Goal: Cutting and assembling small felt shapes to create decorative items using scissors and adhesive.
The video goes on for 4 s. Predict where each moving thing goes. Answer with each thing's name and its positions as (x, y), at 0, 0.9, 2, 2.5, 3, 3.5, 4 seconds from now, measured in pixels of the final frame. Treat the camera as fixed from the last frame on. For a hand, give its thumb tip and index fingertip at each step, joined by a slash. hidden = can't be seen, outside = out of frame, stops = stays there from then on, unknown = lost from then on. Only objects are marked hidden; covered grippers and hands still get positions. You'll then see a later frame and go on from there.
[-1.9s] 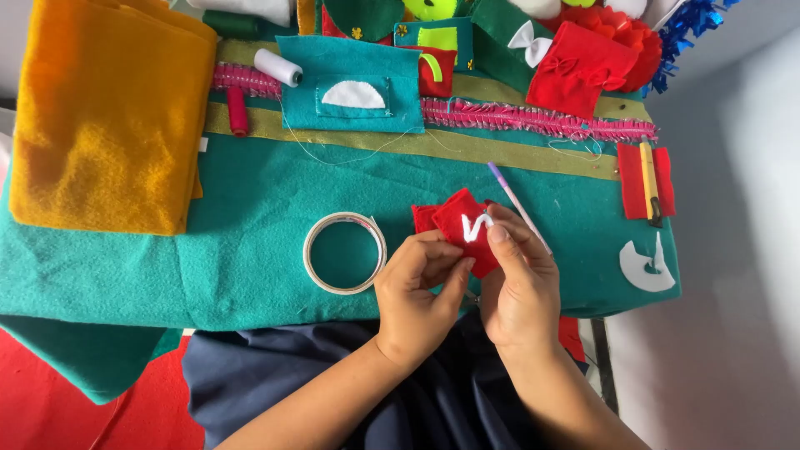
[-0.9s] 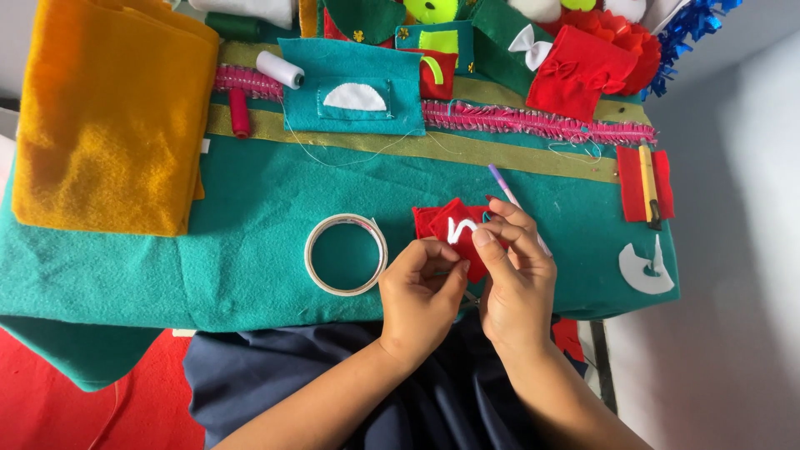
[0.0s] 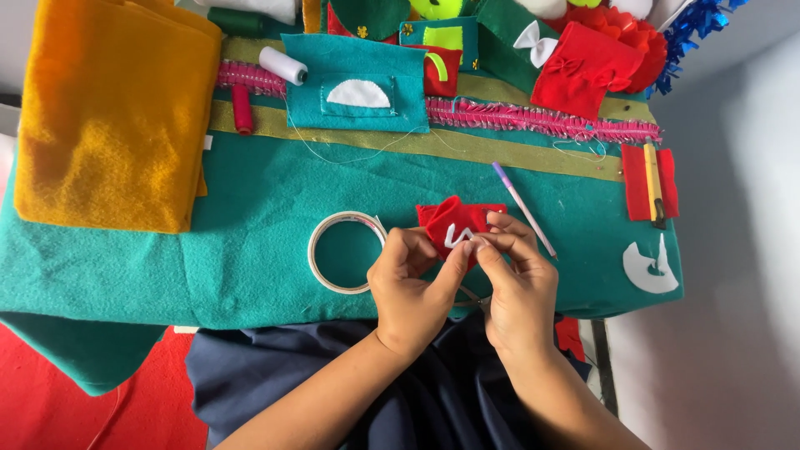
red felt pouch with white letter: (452, 229) (443, 227) (484, 259) (476, 259) stops
left hand: (463, 247)/(432, 255) (455, 223)/(423, 192) (477, 259)/(451, 199) (462, 250)/(441, 212) (464, 252)/(451, 213) (465, 254)/(448, 212) (462, 253)/(444, 215)
right hand: (469, 242)/(471, 240) (471, 266)/(466, 226) (486, 239)/(485, 249) (484, 276)/(474, 247) (495, 271)/(486, 234) (488, 252)/(489, 254) (578, 252)/(572, 261)

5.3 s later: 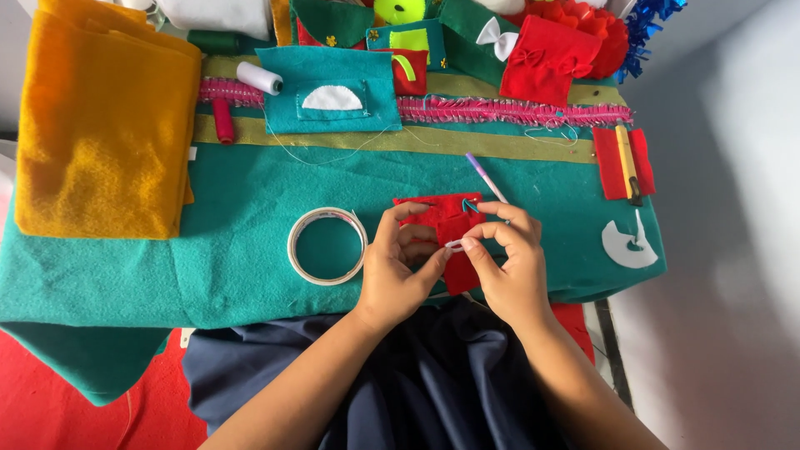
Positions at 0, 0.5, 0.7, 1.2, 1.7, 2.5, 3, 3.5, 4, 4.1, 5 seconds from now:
red felt pouch with white letter: (459, 255) (453, 258) (454, 260) (465, 248) (494, 247) (473, 267) (496, 282) (487, 283) (443, 263) (440, 260) (450, 276)
black-handled scissors: (472, 290) (472, 290) (472, 290) (472, 290) (472, 290) (472, 290) (472, 290) (472, 290) (472, 290) (490, 289) (510, 326)
left hand: (448, 254)/(426, 207) (439, 250)/(421, 208) (444, 252)/(426, 208) (424, 226)/(438, 266) (457, 250)/(447, 230) (468, 272)/(457, 267) (487, 303)/(476, 289) (487, 295)/(468, 293) (430, 248)/(426, 262) (429, 246)/(422, 261) (448, 259)/(444, 255)
right hand: (465, 238)/(466, 241) (494, 223)/(486, 229) (465, 241)/(474, 241) (479, 230)/(478, 235) (504, 226)/(514, 238) (498, 274)/(486, 271) (504, 305)/(499, 300) (520, 294)/(509, 282) (507, 310)/(515, 290) (495, 319)/(514, 293) (494, 350)/(502, 341)

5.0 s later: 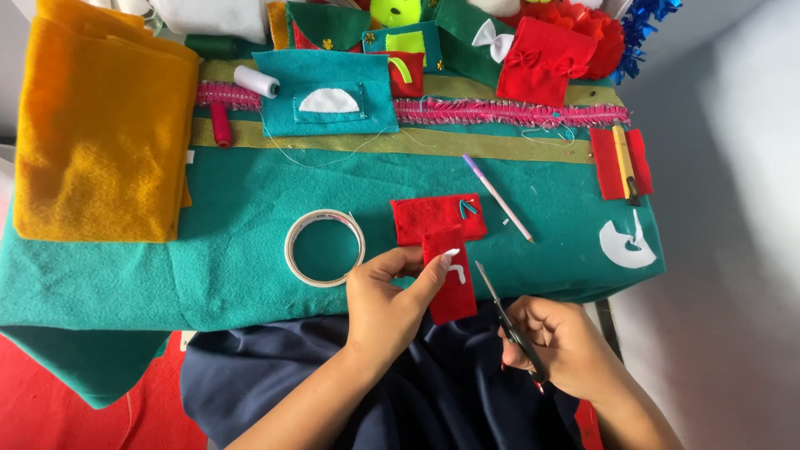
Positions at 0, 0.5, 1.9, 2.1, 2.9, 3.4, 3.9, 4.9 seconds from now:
red felt pouch with white letter: (449, 276) (462, 286) (460, 276) (462, 267) (484, 294) stops
black-handled scissors: (508, 325) (500, 320) (612, 231) (584, 221) (574, 219) stops
left hand: (446, 259)/(442, 255) (458, 268)/(460, 271) (455, 263)/(452, 254) (450, 261)/(456, 254) (471, 301)/(456, 248) (477, 308)/(453, 305) (467, 299)/(470, 304) (489, 310)/(479, 308)
right hand: (494, 351)/(502, 341) (496, 344)/(513, 345) (579, 257)/(612, 235) (576, 264)/(625, 211) (494, 309)/(491, 303) (496, 317)/(498, 310) (486, 314)/(494, 295) (505, 314)/(503, 313)

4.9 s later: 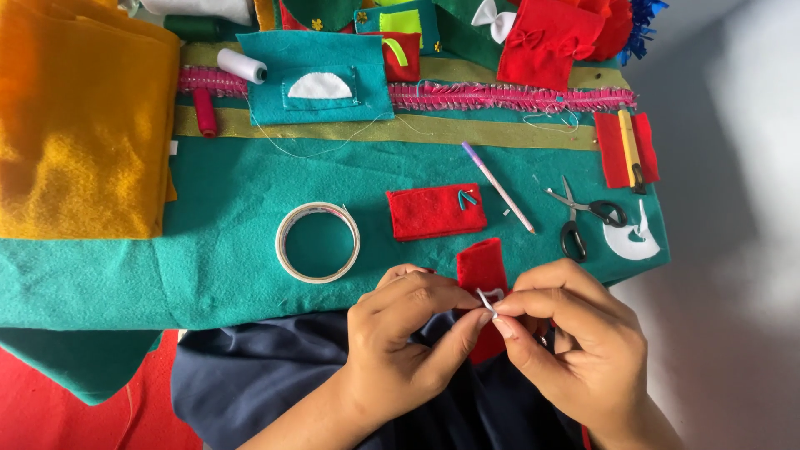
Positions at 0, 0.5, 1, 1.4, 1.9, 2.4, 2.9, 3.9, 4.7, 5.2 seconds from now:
red felt pouch with white letter: (484, 297) (485, 300) (497, 325) (497, 319) (489, 312) (486, 312) (481, 307) (484, 300) (485, 282) (486, 285)
left hand: (486, 312)/(476, 309) (493, 317)/(477, 310) (496, 341)/(489, 334) (496, 337)/(488, 334) (493, 326)/(482, 322) (486, 325)/(477, 320) (484, 318)/(475, 319) (480, 306)/(469, 299) (482, 309)/(471, 312) (476, 303)/(469, 311)
right hand: (504, 314)/(501, 313) (506, 320)/(500, 318) (515, 344)/(510, 343) (511, 340)/(509, 340) (510, 316)/(501, 323) (502, 324)/(499, 325) (499, 315)/(500, 322) (505, 305)/(497, 311) (502, 306)/(495, 309) (495, 302)/(495, 300)

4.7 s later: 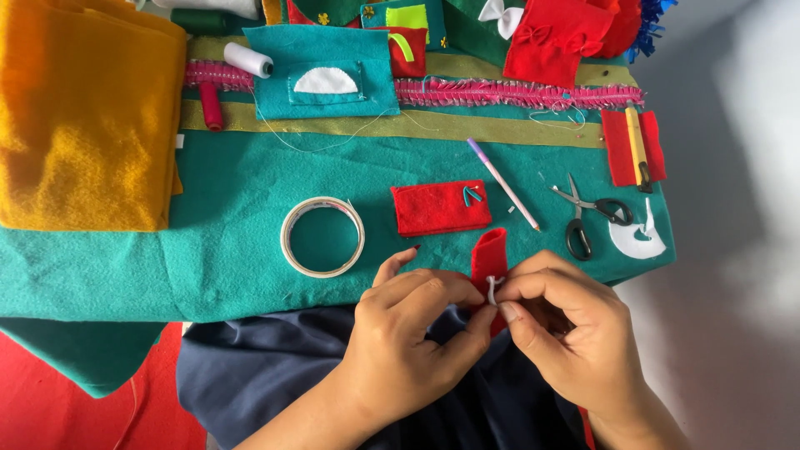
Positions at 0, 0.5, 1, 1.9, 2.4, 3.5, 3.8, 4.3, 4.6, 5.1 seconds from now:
red felt pouch with white letter: (490, 279) (490, 282) (495, 292) (499, 299) (501, 275) (473, 209) (471, 209) (471, 205) (473, 204) (478, 212)
left hand: (486, 306)/(476, 308) (480, 300)/(474, 308) (484, 315)/(482, 318) (490, 331)/(480, 329) (484, 303)/(474, 312) (459, 230)/(455, 237) (462, 229)/(456, 234) (457, 227)/(454, 228) (455, 225)/(455, 226) (457, 228)/(460, 235)
right hand: (506, 303)/(499, 306) (499, 299)/(499, 297) (505, 304)/(508, 314) (504, 323)/(509, 333) (505, 302)/(503, 314) (469, 229)/(465, 228) (473, 230)/(470, 231) (470, 229)/(463, 234) (472, 228)/(465, 233) (475, 231)/(470, 231)

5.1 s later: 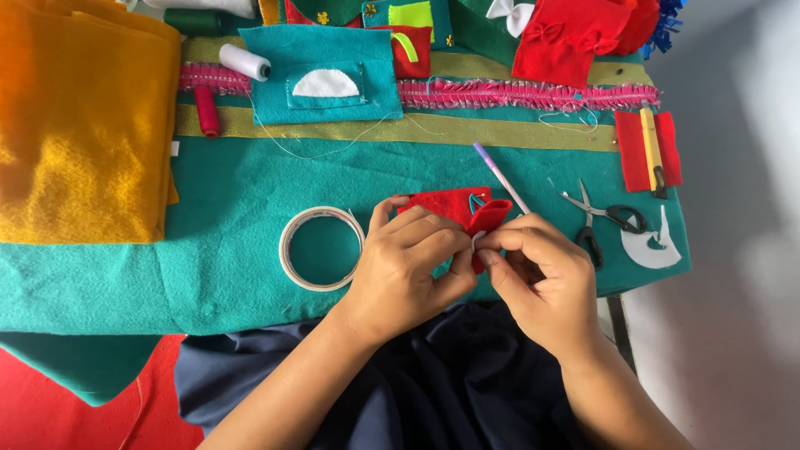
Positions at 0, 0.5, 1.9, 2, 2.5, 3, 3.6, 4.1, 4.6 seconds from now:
red felt pouch with white letter: (486, 228) (491, 229) (500, 230) (502, 231) (504, 229) stops
left hand: (464, 244)/(466, 251) (471, 251)/(466, 261) (477, 254)/(470, 263) (477, 257)/(470, 266) (482, 257)/(477, 266) (480, 259)/(477, 264) (487, 255)/(477, 268) stops
right hand: (483, 247)/(477, 247) (479, 253)/(480, 256) (487, 266)/(492, 272) (489, 265)/(492, 272) (503, 263)/(498, 271) stops

